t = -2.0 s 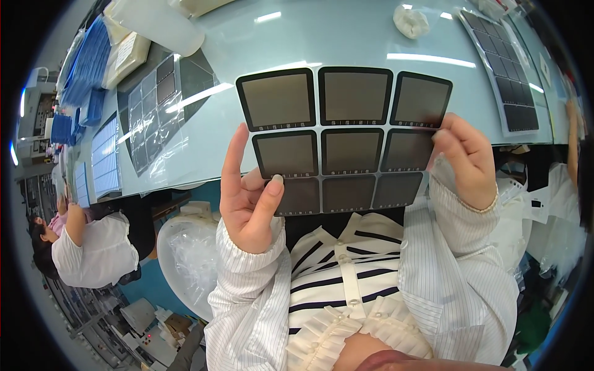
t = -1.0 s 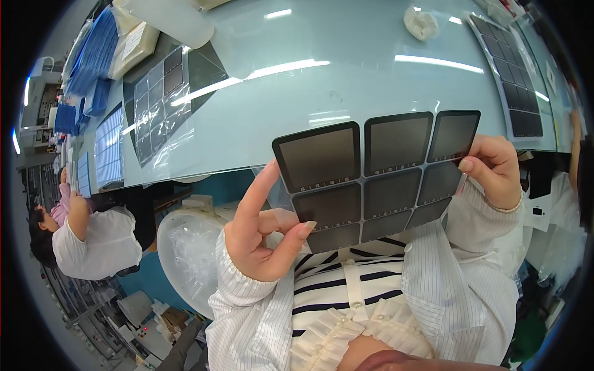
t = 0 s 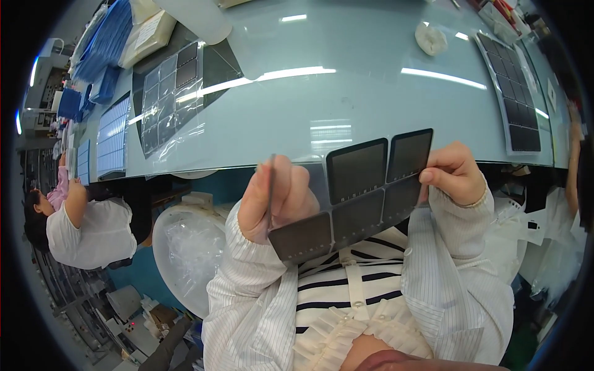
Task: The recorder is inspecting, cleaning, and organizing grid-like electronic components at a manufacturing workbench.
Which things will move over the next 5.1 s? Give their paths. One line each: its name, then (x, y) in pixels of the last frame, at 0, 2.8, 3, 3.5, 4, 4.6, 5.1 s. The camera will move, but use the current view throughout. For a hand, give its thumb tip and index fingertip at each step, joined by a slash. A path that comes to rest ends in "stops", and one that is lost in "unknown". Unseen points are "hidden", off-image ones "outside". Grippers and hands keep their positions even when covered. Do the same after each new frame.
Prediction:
clear film sheet with a grid of dark panels: (358, 221) (314, 199) (313, 197) (352, 166) (346, 158) (375, 151) (398, 150)
dark tinted panel with black border: (272, 190) (179, 189) (176, 191) (214, 191) (207, 189) (222, 182) (247, 183)
dark tinted panel with black border: hidden hidden hidden (285, 182) (282, 176) (305, 167) (329, 168)
left hand: (250, 169)/(289, 196) (204, 182)/(188, 146) (195, 183)/(181, 148) (236, 185)/(230, 159) (235, 181)/(229, 158) (253, 172)/(248, 146) (279, 175)/(278, 145)
right hand: (428, 174)/(421, 182) (401, 191)/(403, 197) (401, 189)/(402, 192) (462, 127)/(445, 120) (456, 111)/(441, 100) (483, 104)/(476, 76) (493, 101)/(486, 77)

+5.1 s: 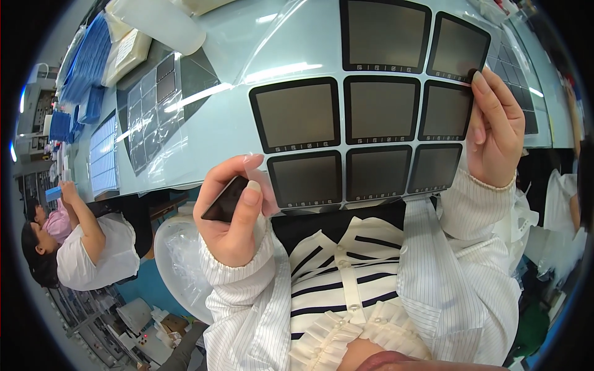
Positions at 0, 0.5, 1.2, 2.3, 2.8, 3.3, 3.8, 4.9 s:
clear film sheet with a grid of dark panels: (379, 153) (399, 144) (389, 131) (390, 136) (394, 149) (366, 173) (347, 141) (275, 128)
dark tinted panel with black border: (225, 200) (249, 203) (239, 204) (249, 209) (258, 219) hidden hidden hidden
dark tinted panel with black border: (305, 179) (327, 169) (310, 145) (317, 163) (322, 184) (300, 185) (283, 185) hidden
left hand: (255, 189)/(253, 158) (298, 208)/(280, 155) (280, 195)/(264, 148) (301, 205)/(286, 192) (308, 225)/(297, 196) (322, 234)/(326, 225) (271, 183)/(258, 169) (230, 162)/(188, 135)
right hand: (485, 88)/(475, 61) (503, 82)/(494, 55) (514, 68)/(503, 39) unknown

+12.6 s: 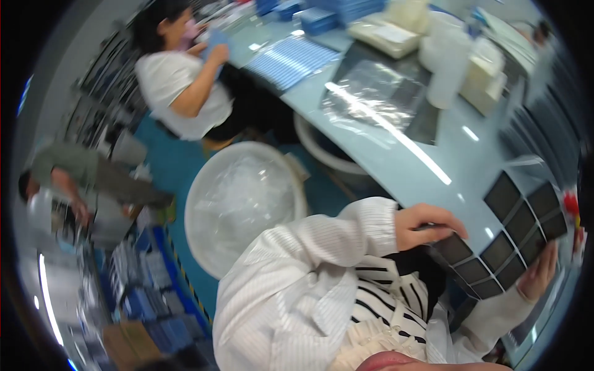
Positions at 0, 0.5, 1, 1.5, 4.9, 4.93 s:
clear film sheet with a grid of dark panels: (501, 250) (504, 226) (503, 220) (493, 227) (501, 203) (501, 203)
dark tinted panel with black border: hidden (416, 209) (390, 212) (369, 216) hidden hidden
dark tinted panel with black border: hidden (417, 210) (390, 212) (369, 216) hidden hidden
left hand: (445, 234)/(458, 236) (425, 215)/(438, 212) (406, 213)/(403, 219) (379, 209)/(381, 214) (407, 188)/(393, 199) (407, 188)/(394, 199)
right hand: (545, 255)/(552, 237) (558, 235)/(562, 218) (568, 226)/(571, 210) (567, 241)/(571, 221) (579, 195)/(573, 183) (573, 195)/(567, 186)

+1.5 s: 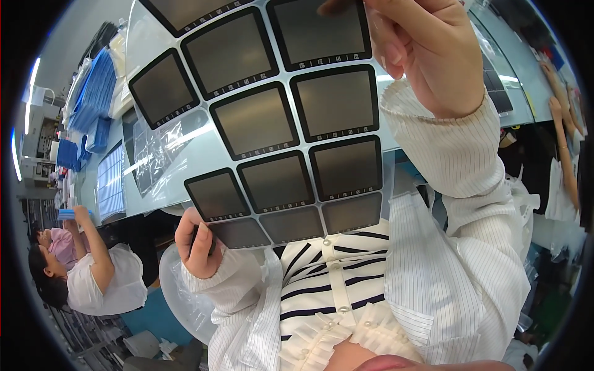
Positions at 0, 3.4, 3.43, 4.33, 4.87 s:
clear film sheet with a grid of dark panels: (255, 121) (234, 93) (243, 88) (298, 121) (307, 126)
left hand: (201, 227)/(210, 226) (185, 197)/(195, 211) (190, 193)/(198, 209) (232, 200)/(233, 215) (239, 205)/(240, 219)
right hand: outside outside outside (360, 39)/(350, 40) (364, 49)/(356, 50)

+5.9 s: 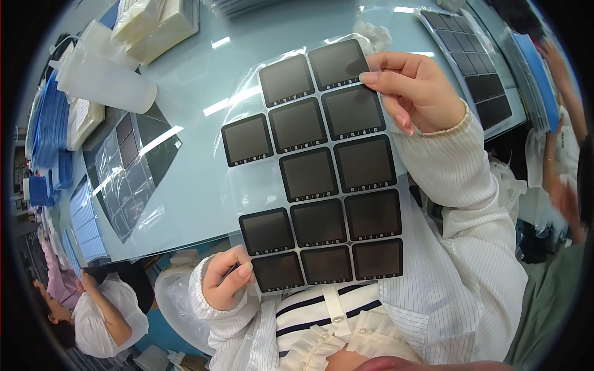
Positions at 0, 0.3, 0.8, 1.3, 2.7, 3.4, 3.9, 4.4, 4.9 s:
clear film sheet with a grid of dark panels: (308, 174) (304, 179) (297, 191) (295, 171) (283, 135) (287, 130) stops
dark tinted panel with black border: (231, 270) (230, 273) (233, 283) hidden (161, 268) hidden hidden hidden hidden
dark tinted panel with black border: (232, 269) (230, 272) (234, 282) hidden (161, 268) hidden hidden hidden hidden
clear film sheet with two dark panels: (122, 173) (122, 173) (122, 173) (122, 173) (122, 173) (122, 173) (123, 165) (135, 241) (247, 299)
left hand: (245, 267)/(246, 278) (241, 270)/(244, 281) (247, 279)/(248, 286) (230, 269)/(235, 278) (146, 267)/(149, 256) (109, 241)/(99, 243) (133, 174)/(106, 186) (120, 240)/(123, 204) (204, 273)/(200, 214)
right hand: (371, 75)/(358, 78) (361, 76)/(351, 80) (343, 93)/(335, 92) (341, 78)/(345, 79) (323, 61)/(320, 33) (321, 59)/(322, 35) (321, 64)/(323, 36) (333, 77)/(334, 27) (334, 170)/(340, 67)

